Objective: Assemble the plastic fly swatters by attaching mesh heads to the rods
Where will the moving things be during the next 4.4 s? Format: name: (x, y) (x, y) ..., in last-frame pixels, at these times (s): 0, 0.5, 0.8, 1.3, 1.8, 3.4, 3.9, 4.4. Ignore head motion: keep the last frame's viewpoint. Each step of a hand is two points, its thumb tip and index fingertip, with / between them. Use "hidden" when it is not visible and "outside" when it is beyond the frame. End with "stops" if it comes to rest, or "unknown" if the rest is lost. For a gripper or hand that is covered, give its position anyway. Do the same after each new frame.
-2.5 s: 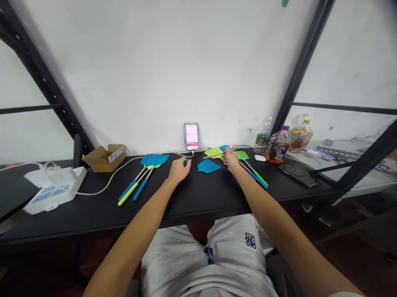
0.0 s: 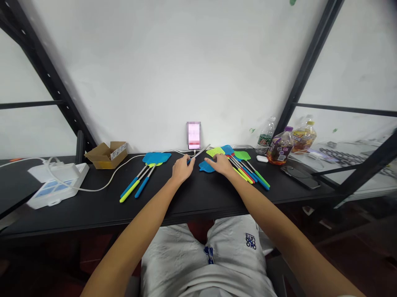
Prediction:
blue mesh swatter head: (207, 167) (207, 165) (211, 159) (220, 153) (220, 153) (219, 155) (220, 141) (224, 136)
metal swatter rod: (200, 153) (196, 154) (199, 155) (199, 158) (199, 159) (199, 162) (199, 155) (209, 160)
blue handle grip: (188, 162) (188, 162) (182, 166) (171, 172) (171, 172) (170, 171) (182, 175) (197, 181)
left hand: (194, 159)/(192, 161) (191, 160)/(191, 161) (193, 160)/(192, 165) (192, 162)/(194, 165) (192, 163)/(193, 165) (192, 165)/(194, 166) (194, 159)/(196, 163) (206, 164)/(205, 172)
right hand: (205, 159)/(212, 160) (201, 164)/(214, 160) (213, 151)/(219, 154) (228, 144)/(226, 151) (228, 144)/(225, 153) (224, 147)/(224, 155) unknown

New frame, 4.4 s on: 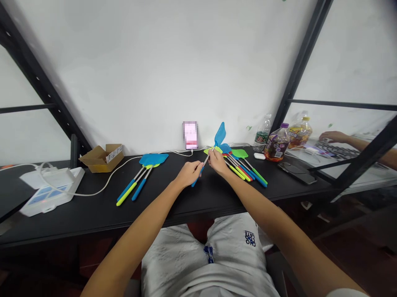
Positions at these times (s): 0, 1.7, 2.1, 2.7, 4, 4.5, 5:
blue mesh swatter head: (220, 134) (214, 150) stops
blue handle grip: (195, 181) (232, 173) (232, 173) hidden (232, 174) stops
blue mesh swatter head: (156, 159) (161, 155) (180, 159) (212, 167) hidden (215, 168) (215, 168)
metal swatter rod: (148, 174) hidden hidden (186, 171) hidden (166, 160) (171, 163)
blue handle grip: (138, 191) hidden hidden (163, 174) (200, 165) (181, 165) (188, 168)
left hand: (203, 164)/(203, 172) (159, 167)/(152, 163) unknown

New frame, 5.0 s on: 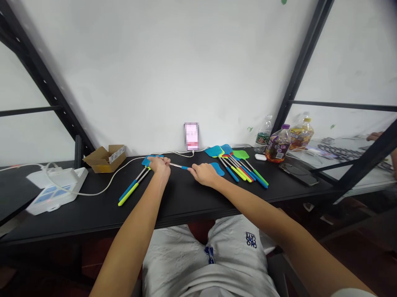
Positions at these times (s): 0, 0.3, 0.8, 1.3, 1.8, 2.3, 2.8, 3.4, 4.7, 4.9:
metal swatter rod: (172, 164) (173, 166) (175, 163) (180, 155) (188, 156) (186, 156) (172, 152) (168, 156) (178, 157) (178, 158)
blue handle grip: (189, 169) (190, 171) (191, 172) (189, 173) (189, 177) (189, 175) (192, 166) (199, 158) (202, 160) (200, 161)
left hand: (147, 157)/(156, 159) (150, 157)/(158, 159) (163, 151)/(168, 155) (186, 152)/(185, 160) (195, 157)/(190, 165) (193, 154)/(189, 162) (179, 150)/(181, 156) (172, 152)/(174, 157) (181, 153)/(181, 156) (179, 153)/(181, 156)
right hand: (189, 170)/(195, 171) (188, 173)/(196, 175) (189, 175)/(197, 175) (187, 178)/(193, 176) (186, 182)/(194, 179) (186, 180)/(192, 176) (191, 169)/(197, 170) (198, 160)/(203, 165) stops

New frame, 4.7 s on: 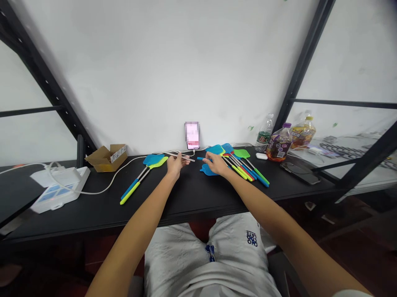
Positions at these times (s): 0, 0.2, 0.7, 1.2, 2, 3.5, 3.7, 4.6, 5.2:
blue mesh swatter head: (207, 170) (207, 170) (207, 170) (206, 169) (205, 168) (215, 154) stops
metal swatter rod: (179, 156) (179, 157) (179, 156) (183, 155) (183, 151) (200, 160) (200, 160) stops
blue handle grip: (203, 159) (201, 160) (200, 159) (196, 161) (184, 175) hidden hidden (171, 176) (170, 176)
left hand: (182, 152)/(182, 155) (180, 152)/(182, 155) (184, 152)/(186, 155) (191, 152)/(190, 156) (186, 151)/(187, 154) (196, 165)/(196, 168) stops
right hand: (203, 159)/(207, 161) (202, 160)/(206, 163) (200, 160)/(203, 163) (199, 158)/(200, 167) (204, 162)/(216, 160) (224, 146)/(224, 153) stops

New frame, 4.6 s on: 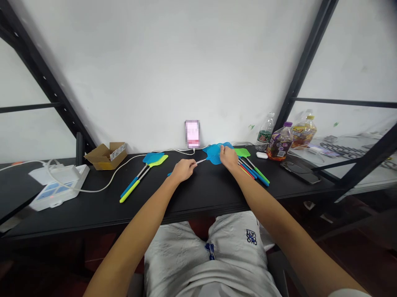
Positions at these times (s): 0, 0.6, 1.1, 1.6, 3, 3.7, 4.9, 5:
blue mesh swatter head: (215, 153) (214, 154) (209, 132) (233, 127) (220, 148) stops
metal swatter rod: (200, 162) (199, 162) (197, 153) (222, 150) hidden hidden hidden hidden
blue handle grip: (171, 174) (170, 174) (193, 171) (213, 169) (235, 170) hidden hidden hidden
lime mesh swatter head: (160, 160) (160, 160) (160, 160) (160, 160) (160, 159) (181, 164) (206, 163) (206, 163)
metal swatter rod: (145, 173) (145, 173) (145, 173) (145, 173) hidden (154, 177) (184, 173) (183, 173)
lime handle grip: (130, 191) (130, 191) (130, 191) (130, 191) (129, 194) (131, 189) (162, 180) (162, 180)
left hand: (196, 165)/(196, 167) (196, 164)/(196, 167) (196, 157)/(198, 161) (202, 161)/(200, 169) (153, 166)/(147, 162) (168, 171)/(167, 175) (194, 168)/(196, 173) (194, 168)/(196, 173)
right hand: (222, 145)/(223, 152) (222, 146)/(222, 153) (206, 148)/(207, 156) (223, 143)/(217, 148) (230, 153)/(227, 156) (224, 156)/(220, 159) (210, 154)/(213, 159) (210, 154)/(213, 159)

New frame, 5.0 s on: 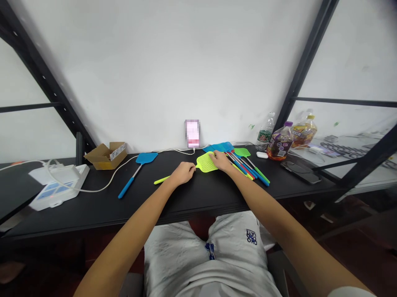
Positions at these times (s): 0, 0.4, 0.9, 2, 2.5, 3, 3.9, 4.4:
lime mesh swatter head: (207, 163) (206, 163) (207, 163) (200, 169) (207, 167) stops
metal swatter rod: (184, 172) (183, 173) (183, 172) (187, 168) (196, 161) (200, 159) (205, 155) (215, 153)
lime handle grip: (162, 180) (162, 180) (161, 179) (165, 176) hidden hidden hidden (189, 166)
left hand: (195, 168)/(196, 173) (194, 168)/(196, 173) (195, 167)/(195, 171) (197, 163)/(197, 167) (187, 158)/(190, 161) (196, 161)/(192, 163) (196, 163)/(194, 169) (195, 163)/(193, 168)
right hand: (210, 154)/(213, 158) (210, 154)/(213, 158) (210, 154)/(214, 158) (197, 160)/(201, 168) (204, 153)/(209, 161) unknown

